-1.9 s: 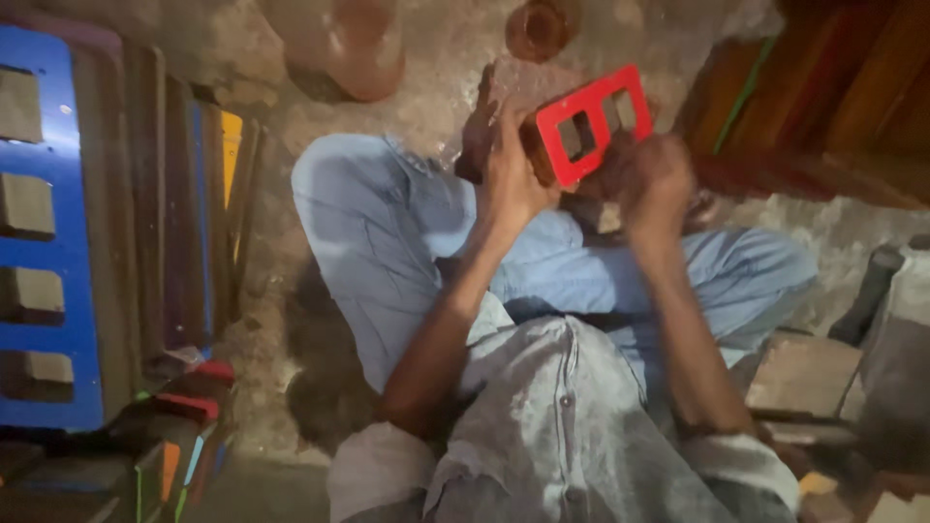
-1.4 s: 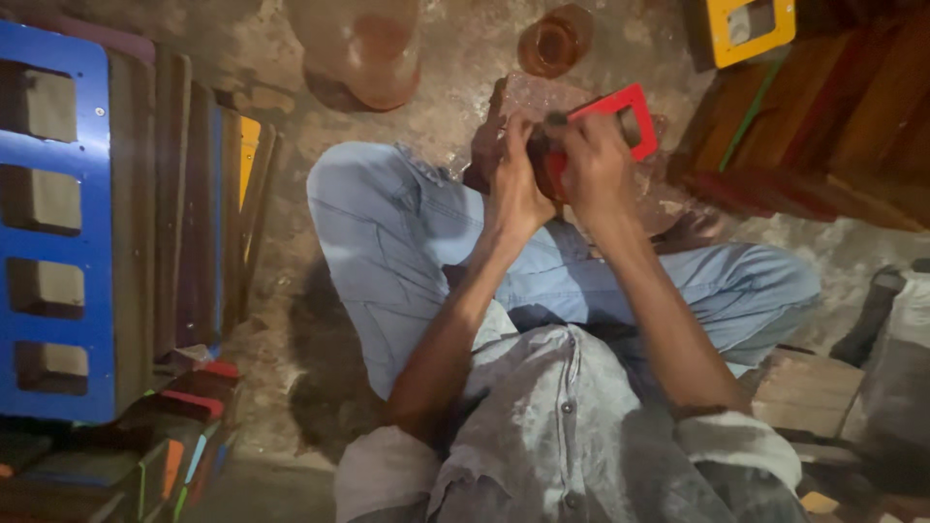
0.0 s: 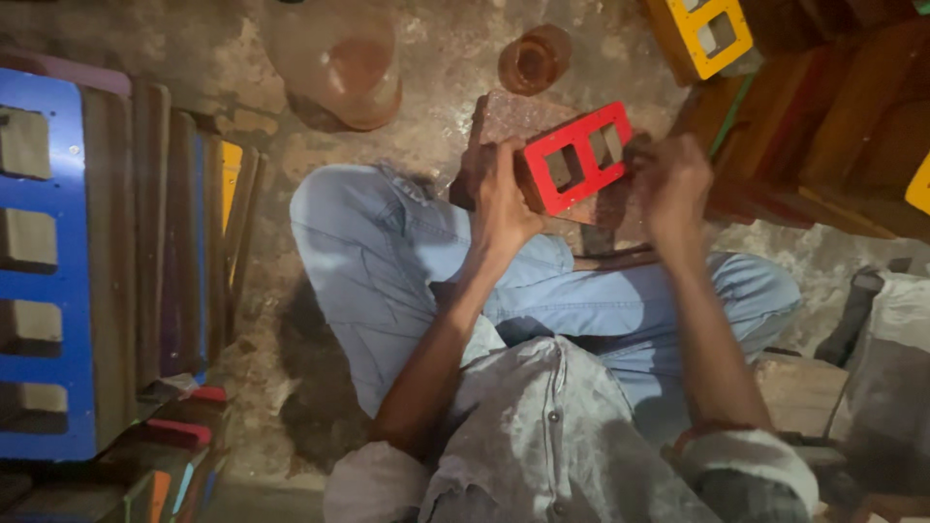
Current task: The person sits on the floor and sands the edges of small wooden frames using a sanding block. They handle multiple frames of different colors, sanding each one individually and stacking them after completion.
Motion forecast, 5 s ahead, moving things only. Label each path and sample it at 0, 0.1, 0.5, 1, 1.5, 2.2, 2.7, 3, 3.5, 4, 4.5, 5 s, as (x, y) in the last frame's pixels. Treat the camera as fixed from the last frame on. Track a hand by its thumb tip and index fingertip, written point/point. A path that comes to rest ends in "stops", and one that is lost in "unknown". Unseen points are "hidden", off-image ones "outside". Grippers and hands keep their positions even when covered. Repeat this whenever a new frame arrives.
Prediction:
red two-hole wooden frame: (580, 157) (582, 157) (577, 160) (579, 157) (581, 157) (583, 159) (575, 160) (588, 158) (568, 159) outside outside outside
small dark sanding pad: (636, 151) (628, 173) (581, 131) (587, 189) (593, 178) (548, 126) (636, 150) (611, 205) (595, 200) stops
left hand: (546, 200)/(519, 141) (547, 200)/(521, 140) (548, 215)/(517, 139) (551, 212)/(520, 142) (548, 205)/(518, 138) (540, 207)/(518, 143) (543, 206)/(517, 154) (545, 203)/(532, 149) (542, 152)/(550, 147) (899, 83)/(917, 50) outside outside
right hand: (650, 169)/(643, 150) (644, 188)/(635, 165) (588, 150)/(583, 125) (595, 222)/(585, 194) (601, 204)/(599, 191) (573, 154)/(559, 123) (652, 146)/(650, 138) (624, 214)/(624, 193) (603, 206)/(600, 191) (594, 212)/(584, 185) (594, 180)/(614, 143) (594, 174)/(613, 137)

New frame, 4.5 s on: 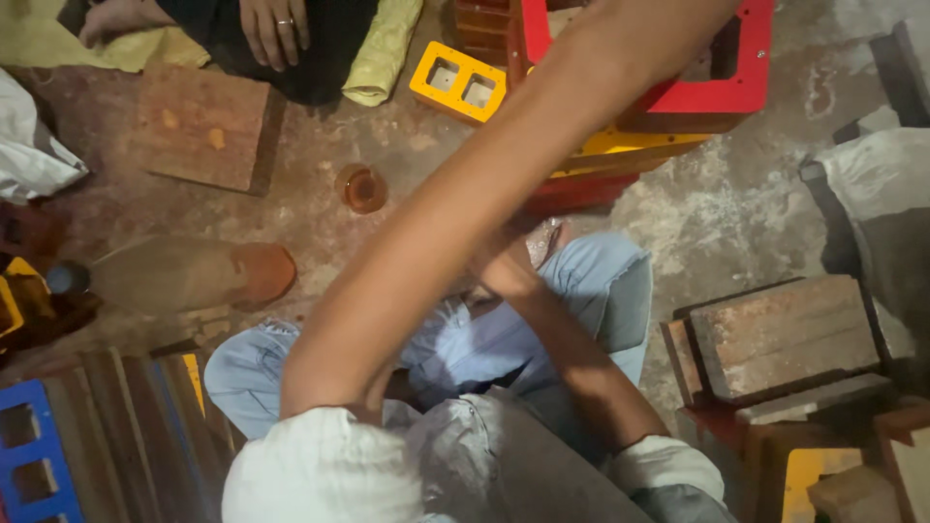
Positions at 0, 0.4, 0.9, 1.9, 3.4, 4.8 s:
red two-hole wooden frame: (695, 36) (675, 48) (684, 47) (684, 47) hidden hidden
yellow two-hole wooden frame: (459, 83) (459, 83) (459, 83) (449, 118) (409, 244) (418, 242)
small dark sanding pad: (463, 254) (460, 254) (457, 255) (452, 258) (474, 223) (421, 270)
left hand: (699, 34)/(692, 29) (701, 28)/(682, 38) (493, 5)/(476, 26) (463, 152)/(447, 135) (424, 287)/(361, 255) (426, 284)/(372, 253)
right hand: (455, 239)/(453, 205) (448, 236)/(446, 202) (460, 255)/(451, 249) (455, 268)/(449, 254) (489, 227)/(481, 214) (453, 285)/(423, 275)

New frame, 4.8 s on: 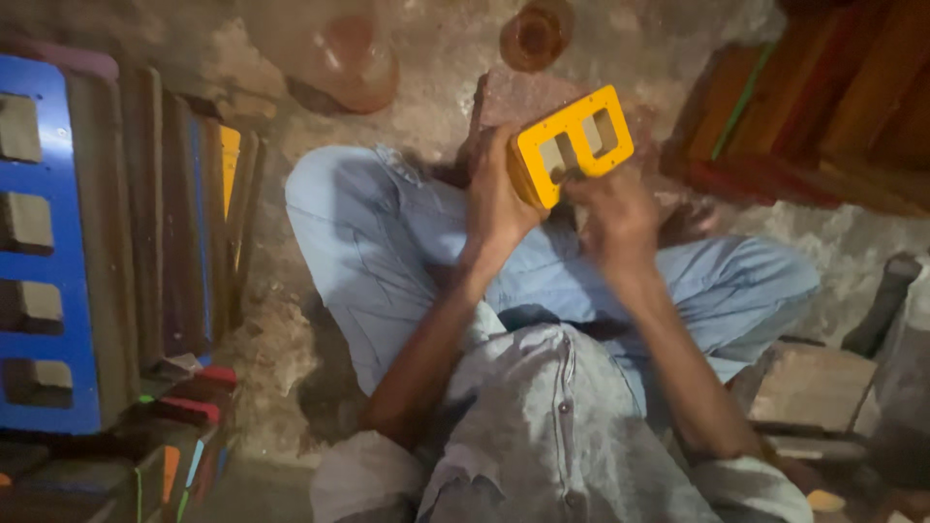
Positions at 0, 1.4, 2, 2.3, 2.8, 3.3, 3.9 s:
small dark sanding pad: (567, 179) (533, 129) (586, 109) (630, 133) (567, 117) (561, 189) (626, 149)
right hand: (590, 213)/(572, 186) (559, 156)/(544, 133) (597, 133)/(591, 106) (643, 148)/(635, 114) (580, 139)/(574, 114) (591, 215)/(569, 190) (636, 173)/(629, 147)

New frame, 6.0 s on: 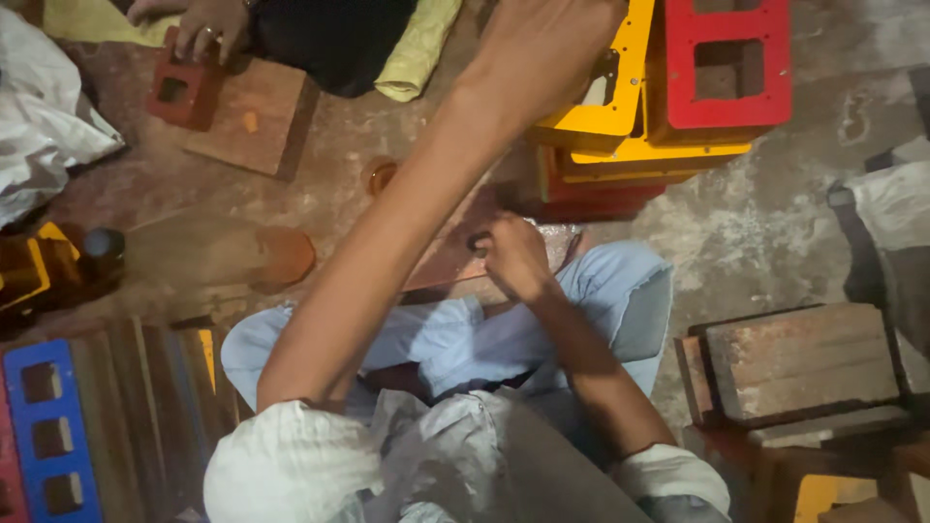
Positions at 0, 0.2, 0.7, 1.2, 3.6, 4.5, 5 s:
red two-hole wooden frame: hidden hidden hidden hidden outside (455, 225) (445, 240)
small dark sanding pad: (478, 243) (474, 241) (472, 242) (474, 242) (477, 235) (525, 210) (525, 204)
right hand: (484, 244)/(475, 240) (478, 245)/(469, 241) (479, 244)/(468, 232) (480, 243)/(469, 233) (482, 239)/(472, 230) (528, 208)/(529, 196) (530, 203)/(522, 186)

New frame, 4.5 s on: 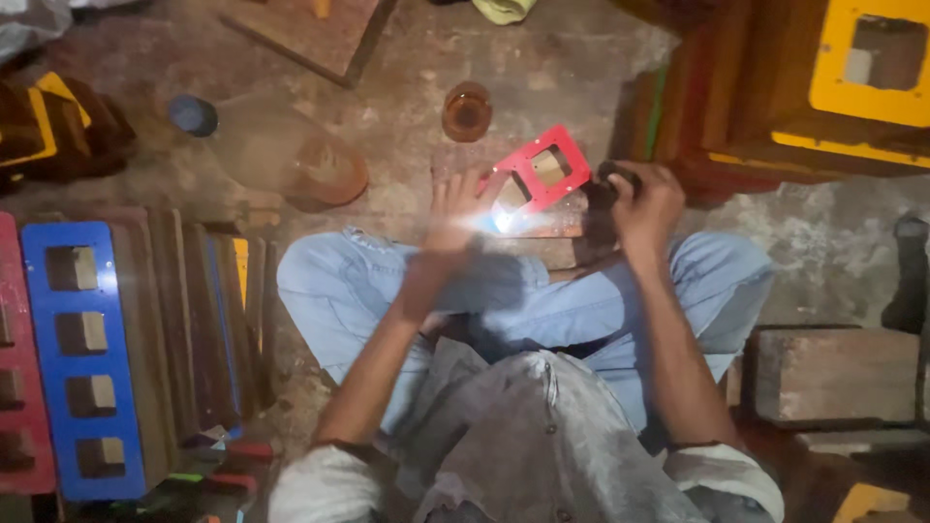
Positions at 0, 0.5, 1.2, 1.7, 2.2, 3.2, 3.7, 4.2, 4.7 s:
red two-hole wooden frame: (533, 177) (525, 192) (526, 200) (523, 205) (522, 207) (525, 204) (521, 204) (530, 204) (528, 199)
small dark sanding pad: (613, 177) (618, 171) (519, 113) (482, 111) (478, 110) (501, 81) (495, 99) (489, 91) (522, 113)
left hand: (492, 219)/(495, 180) (511, 243)/(474, 180) (528, 244)/(476, 194) (525, 240)/(472, 196) (528, 244)/(471, 197) (526, 243)/(473, 197) (527, 240)/(470, 194) (533, 245)/(478, 197) (530, 244)/(464, 199)
right hand: (617, 175)/(622, 164) (625, 171)/(618, 150) (528, 126)/(526, 108) (485, 111)/(483, 91) (472, 112)/(473, 99) (496, 76)/(498, 59) (484, 91)/(484, 76) (488, 87)/(485, 72) (528, 113)/(524, 98)

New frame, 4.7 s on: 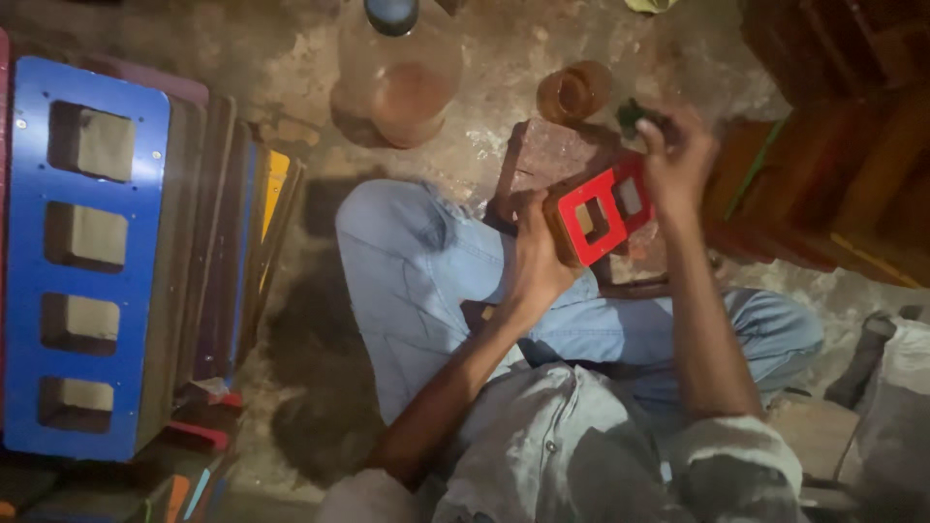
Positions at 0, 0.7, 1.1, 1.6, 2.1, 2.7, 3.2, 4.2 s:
small dark sanding pad: (635, 118) (585, 196) (644, 178) (637, 227) (582, 220) (613, 173) (652, 218) (651, 178)
right hand: (642, 120)/(644, 102) (614, 203)/(606, 179) (660, 189)/(656, 173) (648, 247)/(641, 225) (605, 256)/(587, 227) (632, 195)/(619, 170) (662, 238)/(656, 217) (657, 197)/(653, 171)

